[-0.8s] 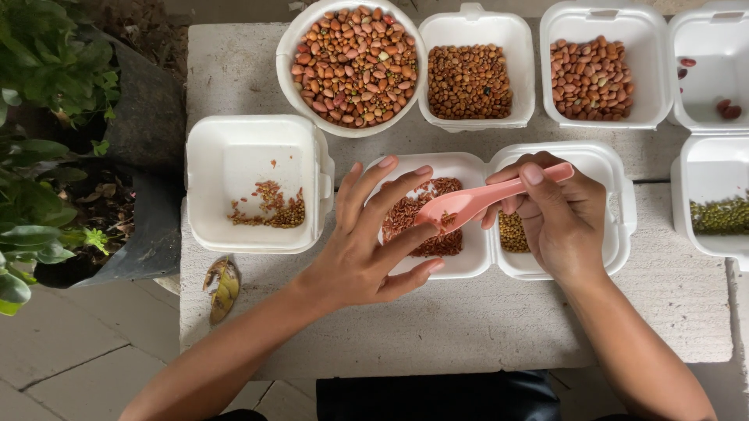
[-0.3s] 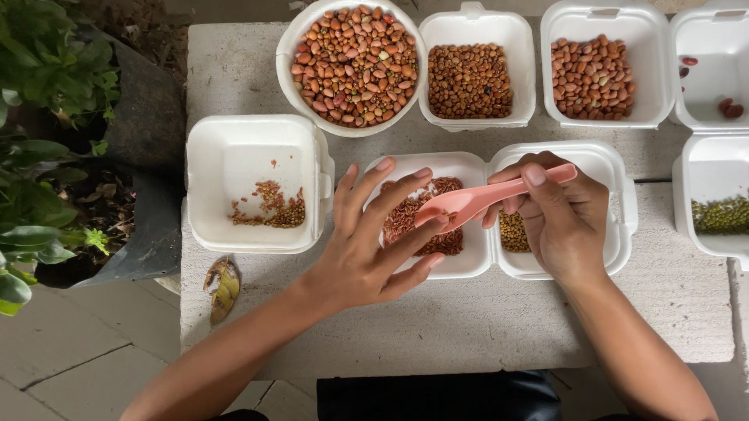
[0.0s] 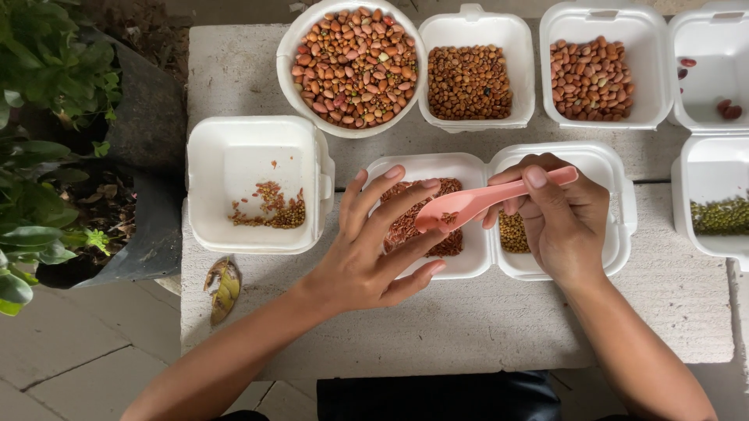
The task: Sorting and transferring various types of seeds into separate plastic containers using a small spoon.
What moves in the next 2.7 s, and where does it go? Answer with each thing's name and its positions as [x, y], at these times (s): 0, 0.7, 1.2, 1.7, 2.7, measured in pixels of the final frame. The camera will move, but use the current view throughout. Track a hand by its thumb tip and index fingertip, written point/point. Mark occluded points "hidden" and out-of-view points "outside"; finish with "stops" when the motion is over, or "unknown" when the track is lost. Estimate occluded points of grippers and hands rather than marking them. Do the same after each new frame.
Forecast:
left hand: [441, 263]/[443, 232] [439, 257]/[442, 223] [437, 252]/[438, 219] [440, 251]/[438, 214] [437, 247]/[430, 218]

